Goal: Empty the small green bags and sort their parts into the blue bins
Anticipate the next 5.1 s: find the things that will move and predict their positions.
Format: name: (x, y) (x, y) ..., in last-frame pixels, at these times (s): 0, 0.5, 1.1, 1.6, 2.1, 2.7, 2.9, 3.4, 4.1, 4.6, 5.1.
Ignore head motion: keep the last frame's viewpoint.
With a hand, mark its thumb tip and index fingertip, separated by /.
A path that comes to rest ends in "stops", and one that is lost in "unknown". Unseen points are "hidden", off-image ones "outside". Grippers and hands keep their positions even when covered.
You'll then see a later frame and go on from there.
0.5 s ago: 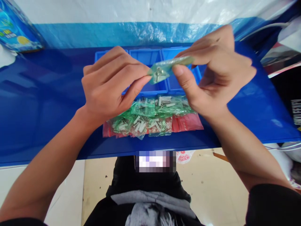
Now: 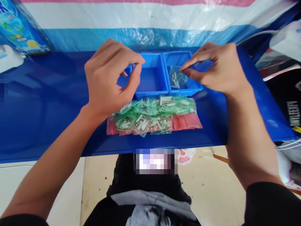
small green bag of parts: (178, 77) (176, 84) (176, 84) hidden hidden hidden hidden hidden hidden hidden hidden
small green bag of parts: (146, 105) (146, 105) (146, 105) (146, 105) (146, 106) (166, 77) (164, 89) (165, 81) (167, 76) stops
right hand: (185, 71)/(182, 69) (176, 78)/(171, 73) (173, 77)/(177, 75) (156, 110)/(152, 108) (156, 104)/(148, 108) (179, 69)/(171, 64) (177, 75)/(170, 66) (175, 86)/(175, 88) (174, 81)/(182, 89) (172, 86)/(179, 88) (178, 79)/(180, 73)

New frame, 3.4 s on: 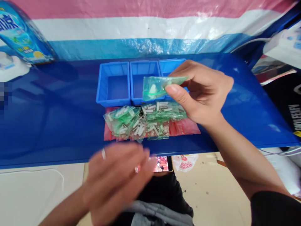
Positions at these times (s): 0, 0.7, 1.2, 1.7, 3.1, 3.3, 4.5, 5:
small green bag of parts: (159, 88) (161, 83) (159, 85) (159, 84) (149, 91) (155, 69) (174, 89) hidden
left hand: (145, 163)/(152, 154) (137, 173)/(139, 151) (139, 174)/(140, 151) (130, 182)/(122, 156) (137, 121)/(130, 87) (120, 71)/(137, 70) (136, 101)/(136, 91) (135, 101)/(137, 91)
right hand: (165, 93)/(167, 95) (165, 88)/(175, 95) (163, 93)/(172, 94) (168, 87)/(171, 81) (165, 114)/(158, 83) (168, 92)/(168, 51) (177, 85)/(173, 83) unknown

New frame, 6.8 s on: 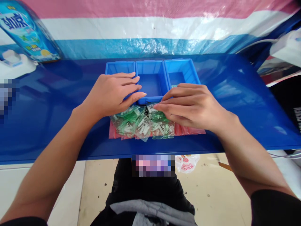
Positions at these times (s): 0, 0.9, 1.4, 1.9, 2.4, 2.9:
small green bag of parts: (168, 113) (166, 105) (156, 82) (164, 92) (169, 81) (179, 82)
left hand: (142, 95)/(143, 90) (152, 103)/(170, 97) (156, 93)/(164, 58) unknown
right hand: (163, 112)/(157, 113) (172, 91)/(172, 78) (173, 102)/(171, 89) (172, 93)/(179, 71) (176, 84)/(178, 69) (170, 83)/(169, 74)

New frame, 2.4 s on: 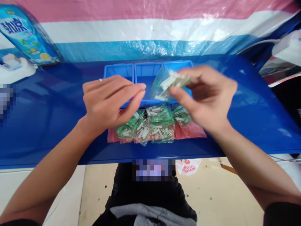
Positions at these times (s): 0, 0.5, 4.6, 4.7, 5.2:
small green bag of parts: (167, 85) (179, 85) (177, 90) (177, 90) hidden
small green bag of parts: (159, 115) (159, 115) (190, 60) (187, 72) (179, 89)
left hand: (138, 94)/(145, 91) (132, 86)/(133, 85) (130, 76)/(143, 85) (127, 71)/(140, 85) (128, 73)/(137, 86)
right hand: (175, 89)/(177, 73) (169, 85)/(168, 77) (185, 65)/(189, 48) (184, 70)/(186, 59) (177, 86)/(175, 81)

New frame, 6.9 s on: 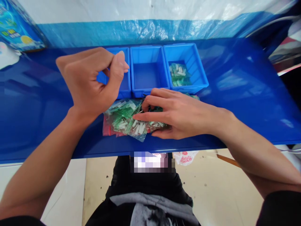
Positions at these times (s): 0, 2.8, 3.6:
small green bag of parts: (158, 126) (190, 57) (179, 72)
left hand: (121, 58)/(130, 74) (142, 65)/(149, 67) (122, 49)/(131, 51)
right hand: (151, 130)/(135, 117) (190, 86)/(175, 76) (176, 65)/(173, 69)

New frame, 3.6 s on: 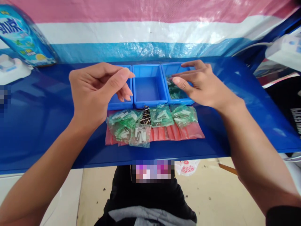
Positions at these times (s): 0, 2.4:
small green bag of parts: (140, 135) (161, 101)
left hand: (128, 73)/(136, 75) (151, 99)/(151, 71)
right hand: (173, 81)/(171, 84) (159, 104)/(146, 91)

